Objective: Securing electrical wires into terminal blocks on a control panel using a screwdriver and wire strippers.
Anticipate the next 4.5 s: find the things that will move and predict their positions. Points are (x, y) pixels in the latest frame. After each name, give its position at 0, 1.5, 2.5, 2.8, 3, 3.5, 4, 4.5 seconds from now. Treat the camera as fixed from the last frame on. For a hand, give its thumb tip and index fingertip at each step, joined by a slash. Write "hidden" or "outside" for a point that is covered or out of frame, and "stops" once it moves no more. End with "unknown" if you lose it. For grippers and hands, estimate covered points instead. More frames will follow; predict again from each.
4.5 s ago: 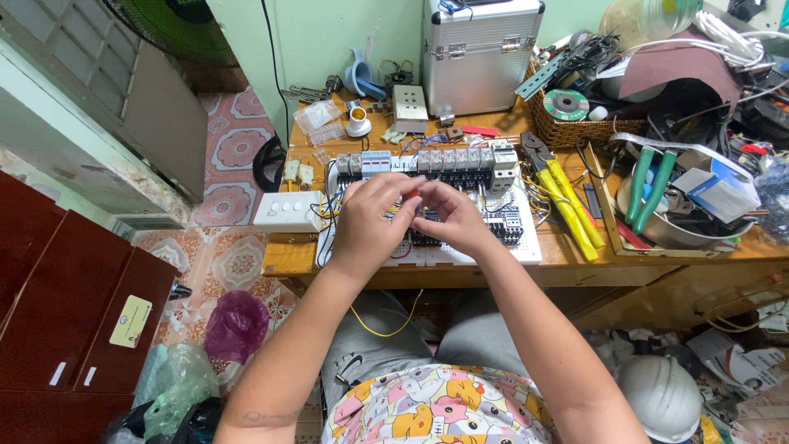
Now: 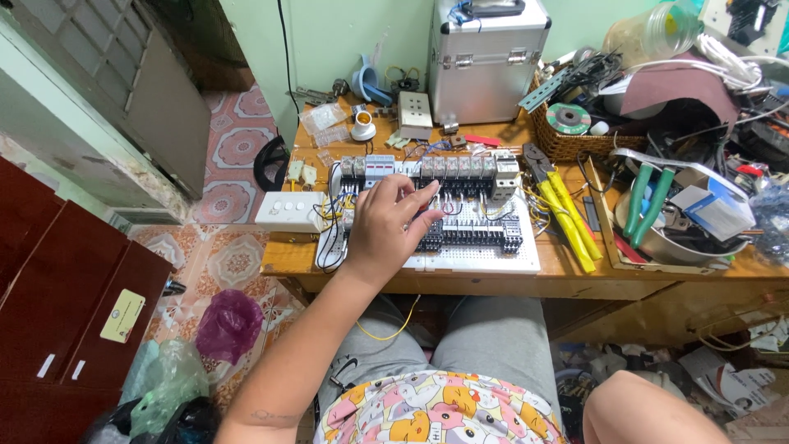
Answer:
right hand: (707, 355)/(767, 335) (402, 232)/(408, 214) (410, 232)/(411, 213) (409, 232)/(409, 213) (411, 228)/(413, 216) (409, 228)/(409, 223) (415, 235)/(414, 226) (414, 234)/(412, 223)

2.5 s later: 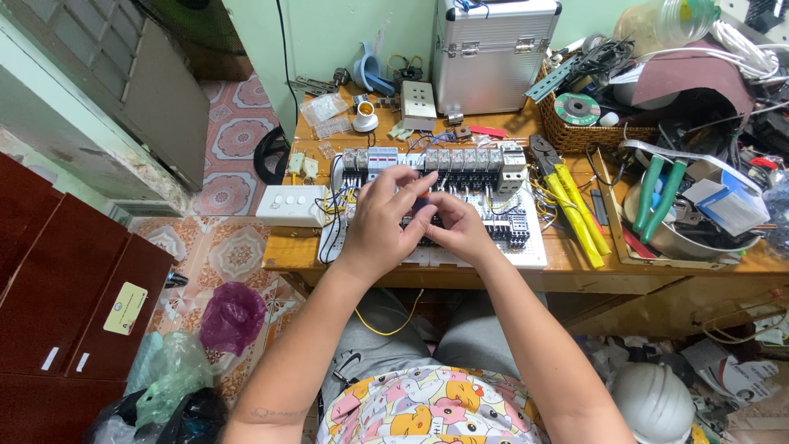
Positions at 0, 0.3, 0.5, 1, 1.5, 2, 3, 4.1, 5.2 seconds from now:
left hand: (428, 207)/(434, 178) (428, 204)/(438, 178) (428, 210)/(438, 181) (430, 201)/(435, 184) (433, 211)/(437, 188) (430, 210)/(434, 188) (427, 207)/(441, 187) (436, 207)/(438, 190) (433, 207)/(437, 198)

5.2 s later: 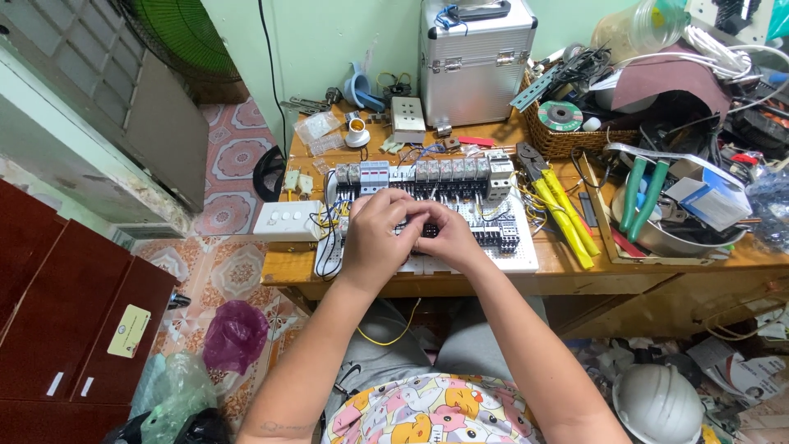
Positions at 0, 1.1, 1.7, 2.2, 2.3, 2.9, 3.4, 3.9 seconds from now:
blue and orange screwdriver: hidden (414, 214) (396, 253) (414, 309) (370, 290) (315, 262) (366, 225) (390, 209)
left hand: (421, 215)/(425, 206) (423, 220)/(429, 196) (373, 249)/(372, 250) (406, 312)/(412, 300) (377, 297)/(377, 280) (327, 262)/(320, 264) (367, 234)/(360, 212) (392, 204)/(390, 181)
right hand: (402, 242)/(405, 218) (407, 237)/(416, 231) (435, 286)/(438, 256) (439, 311)/(442, 291) (465, 285)/(473, 258) (490, 253)/(517, 222) (431, 222)/(421, 204) (398, 228)/(396, 219)

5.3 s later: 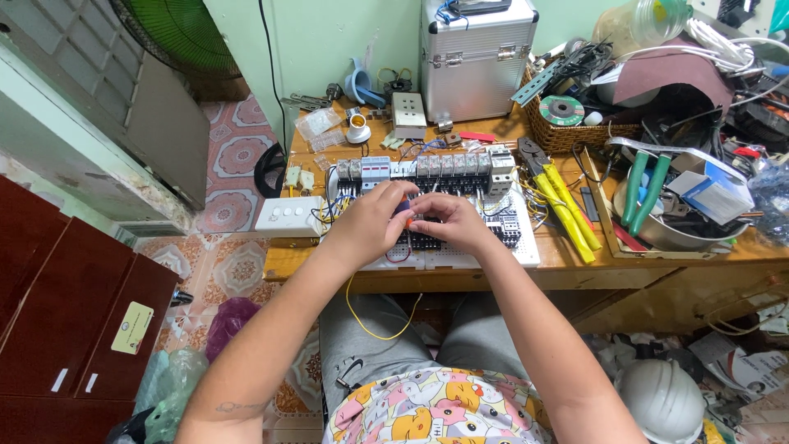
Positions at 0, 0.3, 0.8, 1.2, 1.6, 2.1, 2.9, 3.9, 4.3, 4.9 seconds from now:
left hand: (409, 211)/(413, 190) (413, 207)/(413, 192) (418, 201)/(404, 193) (412, 192)/(413, 176) (417, 193)/(414, 174) (415, 197)/(421, 174) (421, 202)/(416, 176) (423, 202)/(418, 168) (417, 204)/(416, 168) (412, 199)/(406, 173)

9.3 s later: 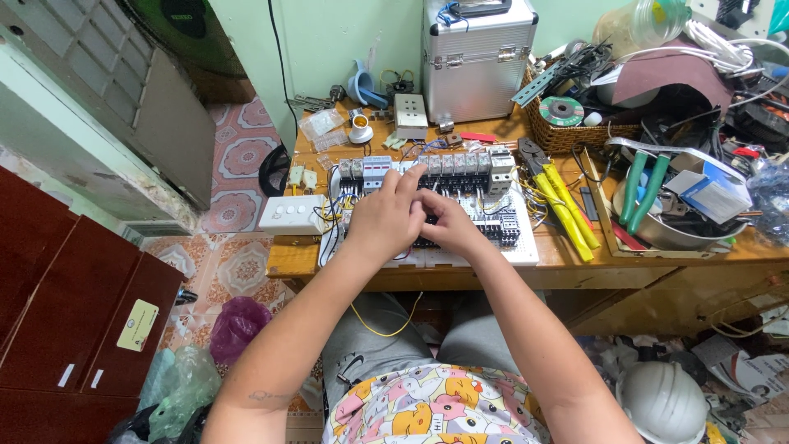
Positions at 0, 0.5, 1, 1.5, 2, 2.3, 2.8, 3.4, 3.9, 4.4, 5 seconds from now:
blue and orange screwdriver: hidden (399, 194) (389, 195) (398, 199) (399, 199) (399, 203) (399, 211) (400, 210) hidden hidden hidden
left hand: (417, 204)/(421, 173) (411, 198)/(403, 170) (401, 197)/(391, 178) (405, 202)/(406, 177) (405, 203)/(407, 178) (402, 197)/(412, 175) (398, 203)/(415, 181) (399, 205)/(415, 180) (410, 208)/(423, 184) (408, 204)/(414, 182) (421, 189)/(399, 188)

